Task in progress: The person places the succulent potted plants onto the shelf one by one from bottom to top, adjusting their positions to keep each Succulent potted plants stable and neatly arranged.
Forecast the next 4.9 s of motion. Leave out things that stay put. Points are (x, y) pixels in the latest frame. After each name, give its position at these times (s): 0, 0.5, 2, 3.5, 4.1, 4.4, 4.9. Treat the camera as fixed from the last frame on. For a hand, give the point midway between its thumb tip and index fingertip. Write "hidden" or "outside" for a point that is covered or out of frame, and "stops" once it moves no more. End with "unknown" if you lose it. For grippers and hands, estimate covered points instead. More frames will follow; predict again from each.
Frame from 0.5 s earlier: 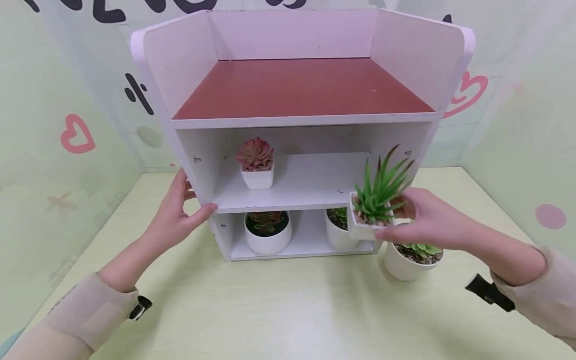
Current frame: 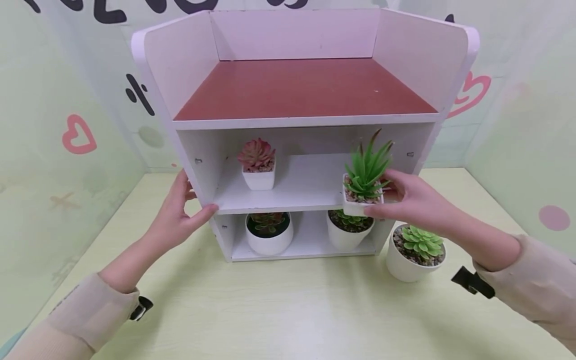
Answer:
spiky green succulent in square white pot: (363, 189) (360, 180) (355, 169) stops
right hand: (355, 195) (356, 182) (345, 164) (373, 175) (446, 204) (444, 223) (424, 245)

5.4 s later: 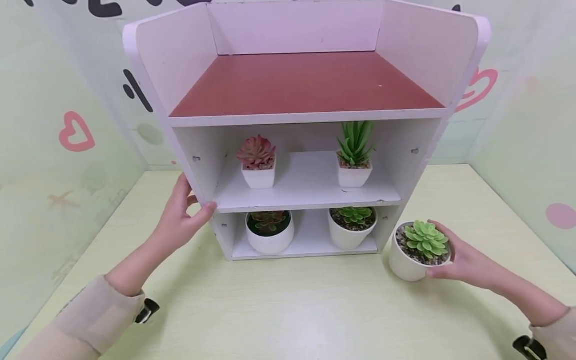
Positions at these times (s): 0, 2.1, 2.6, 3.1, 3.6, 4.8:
light green rosette succulent in round white pot: (419, 251) hidden hidden (391, 23) (375, 27) hidden

